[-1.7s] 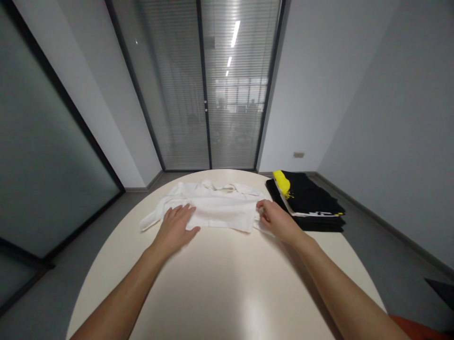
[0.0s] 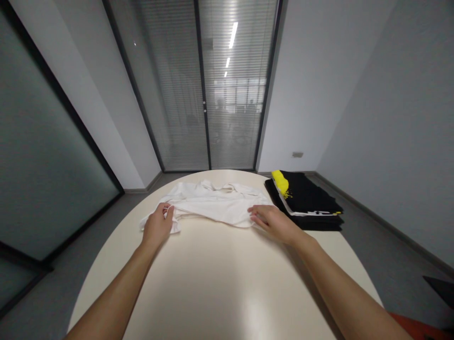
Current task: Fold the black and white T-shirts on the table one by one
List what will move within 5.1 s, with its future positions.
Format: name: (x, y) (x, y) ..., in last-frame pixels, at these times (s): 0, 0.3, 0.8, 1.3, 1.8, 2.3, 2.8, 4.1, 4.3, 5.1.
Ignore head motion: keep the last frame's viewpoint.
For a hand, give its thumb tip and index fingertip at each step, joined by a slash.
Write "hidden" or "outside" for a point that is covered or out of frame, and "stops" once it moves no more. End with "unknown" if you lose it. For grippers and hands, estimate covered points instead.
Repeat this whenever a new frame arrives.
white T-shirt: (214, 205) (215, 208) (211, 216) (211, 216) (211, 215) (212, 220) (212, 250) (210, 254) (205, 255) (206, 255)
left hand: (173, 207)/(172, 209) (174, 204)/(174, 213) (194, 220)/(197, 224) (174, 226)/(181, 220) (190, 221)/(189, 217) (192, 231)/(187, 227) (193, 228)/(189, 224) (169, 209)/(158, 196) (192, 211)/(186, 199) (197, 205)/(196, 198)
right hand: (253, 217)/(251, 218) (262, 201)/(258, 203) (251, 224)/(249, 217) (255, 227)/(250, 222) (256, 241)/(263, 241) (261, 256)/(260, 256) (232, 277)/(224, 253) outside/(196, 300) (222, 274)/(215, 253) (239, 218)/(244, 206)

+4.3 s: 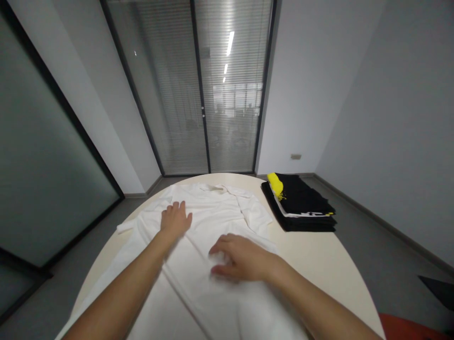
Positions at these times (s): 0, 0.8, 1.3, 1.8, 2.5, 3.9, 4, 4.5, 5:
white T-shirt: (202, 257) (203, 258) (201, 265) (201, 261) (199, 251) (198, 268) stops
left hand: (189, 214)/(183, 203) (193, 208)/(193, 201) (199, 230)/(192, 215) (202, 217)/(195, 206) (203, 200)/(197, 196) (201, 220)/(196, 213) (201, 219)/(197, 210) (200, 216)/(196, 207) (199, 226)/(195, 214)
right hand: (216, 274)/(210, 254) (235, 220)/(240, 208) (233, 235)/(239, 218) (232, 245)/(238, 223) (227, 201)/(236, 202) (230, 228)/(235, 216) (230, 228)/(235, 215) (230, 217)/(236, 211) (231, 227)/(238, 214)

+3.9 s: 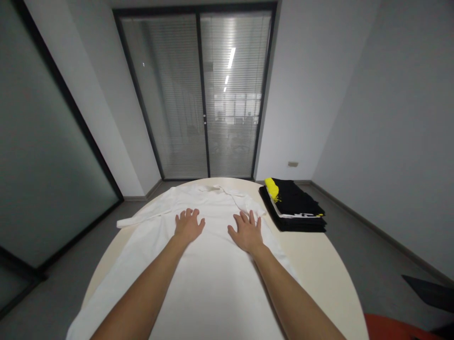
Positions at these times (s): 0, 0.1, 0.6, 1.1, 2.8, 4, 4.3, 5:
white T-shirt: (200, 264) (200, 264) (200, 264) (200, 264) hidden (196, 246) stops
left hand: (202, 219)/(198, 214) (203, 218)/(199, 210) (201, 216)/(198, 208) (201, 225)/(197, 214) (203, 215)/(200, 206) stops
right hand: (230, 227)/(235, 216) (229, 226)/(235, 216) (230, 217)/(236, 212) (230, 226)/(237, 215) unknown

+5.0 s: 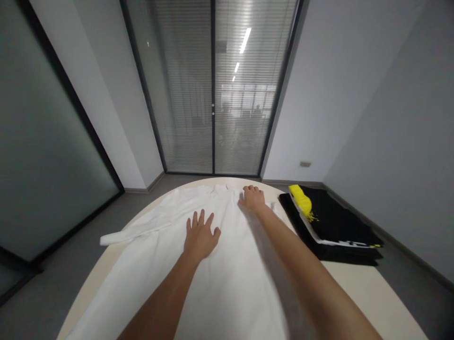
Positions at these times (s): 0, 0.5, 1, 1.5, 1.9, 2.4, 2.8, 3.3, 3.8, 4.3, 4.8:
white T-shirt: (200, 264) (202, 273) (205, 273) (204, 275) (204, 277) (203, 276) (203, 275) (202, 273) (204, 274) (207, 277) (208, 275)
right hand: (241, 199)/(244, 190) (275, 200)/(279, 197) (273, 202)/(282, 201) (279, 198)/(283, 196) (279, 202)/(276, 194) (256, 213)/(267, 206) (266, 212)/(256, 206) (248, 224)/(254, 207) (266, 246)/(265, 228) (274, 233)/(270, 231) (281, 231)/(280, 233)

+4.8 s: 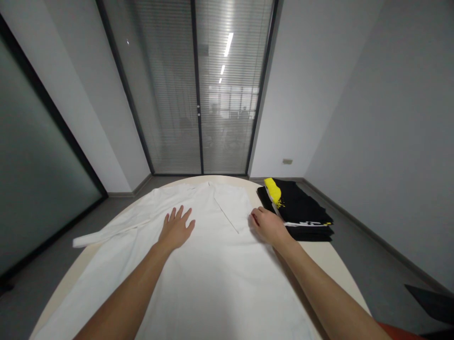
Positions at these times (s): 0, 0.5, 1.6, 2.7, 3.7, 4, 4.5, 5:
right hand: (252, 217)/(252, 220) (256, 218)/(250, 214) (254, 223)/(251, 214) (259, 218)/(251, 214) (257, 220)/(249, 215) (259, 220)/(250, 215) (262, 221)/(253, 217) (263, 222)/(256, 221)

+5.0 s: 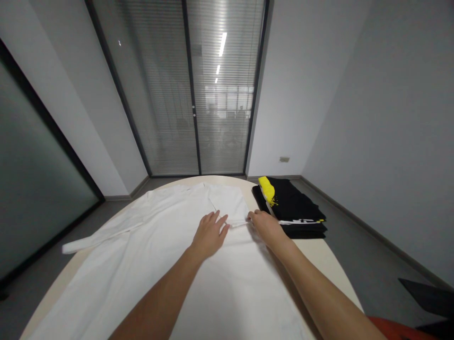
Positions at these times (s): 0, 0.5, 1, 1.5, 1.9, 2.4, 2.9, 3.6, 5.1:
left hand: (227, 225)/(227, 216) (224, 222)/(223, 213) (223, 220)/(220, 210) (221, 217)/(222, 209) (221, 219)/(218, 210) (227, 227)/(221, 213) (229, 229)/(221, 213) (217, 222)/(220, 215) (218, 219)/(216, 210)
right hand: (256, 221)/(250, 220) (232, 234)/(232, 225) (235, 227)/(233, 230) (234, 235)/(230, 228) (233, 226)/(229, 225) (243, 218)/(246, 214) (246, 218)/(251, 214) (245, 219)/(249, 216) (232, 233)/(232, 233)

